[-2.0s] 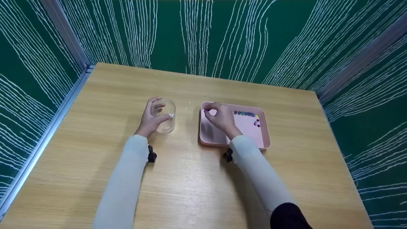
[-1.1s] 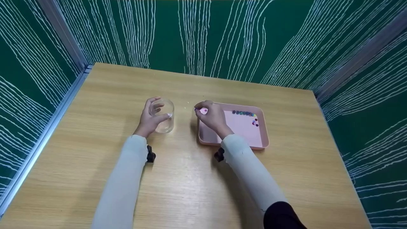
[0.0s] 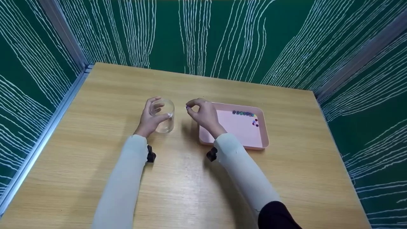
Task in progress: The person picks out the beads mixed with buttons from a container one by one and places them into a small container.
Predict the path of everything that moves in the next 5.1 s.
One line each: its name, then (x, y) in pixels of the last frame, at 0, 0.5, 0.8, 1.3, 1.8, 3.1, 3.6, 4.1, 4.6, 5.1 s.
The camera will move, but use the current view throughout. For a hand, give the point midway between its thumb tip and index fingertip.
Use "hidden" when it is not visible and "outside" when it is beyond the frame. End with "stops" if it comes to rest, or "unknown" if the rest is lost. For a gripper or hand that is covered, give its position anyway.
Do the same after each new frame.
purple bead: (187, 107) (182, 106) (178, 107) (174, 107) (172, 107) (171, 107) (172, 107) hidden hidden hidden
right hand: (195, 106) (190, 104) (185, 104) (181, 105) (180, 105) (180, 105) (180, 105) (180, 105) (181, 105) (185, 102)

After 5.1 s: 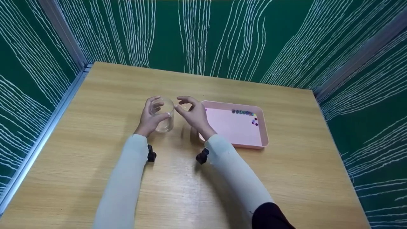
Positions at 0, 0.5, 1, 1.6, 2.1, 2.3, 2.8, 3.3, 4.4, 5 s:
right hand: (185, 101) (189, 101) (195, 101) (201, 101) (205, 102) (206, 101) (207, 101) (212, 101) (219, 100) (227, 101)

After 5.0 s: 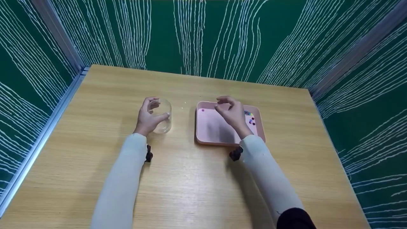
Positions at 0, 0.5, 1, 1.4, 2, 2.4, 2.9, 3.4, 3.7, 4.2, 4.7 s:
right hand: (223, 101) (233, 103) (240, 104) (246, 106) (253, 109) (254, 110) stops

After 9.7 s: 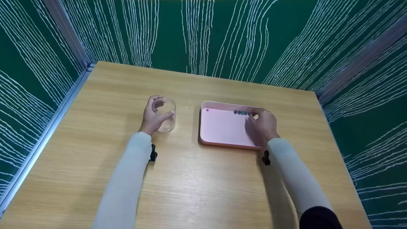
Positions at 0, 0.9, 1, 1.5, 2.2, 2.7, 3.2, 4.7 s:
reddish-brown bead: hidden (242, 112) (240, 112) (235, 112) (232, 112) (228, 111) (224, 111) (209, 109)
right hand: (257, 113) (249, 111) (248, 111) (244, 111) (239, 111) (236, 111) (232, 109) (218, 107)

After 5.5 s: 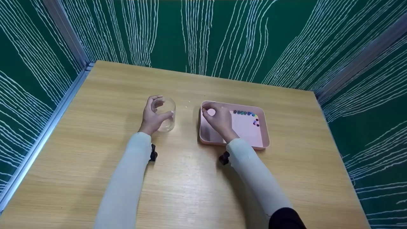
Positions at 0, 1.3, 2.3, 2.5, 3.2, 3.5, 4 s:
reddish-brown bead: (203, 108) (186, 106) (173, 107) (173, 107) (172, 106) (172, 106) hidden
right hand: (211, 107) (194, 104) (182, 105) stops

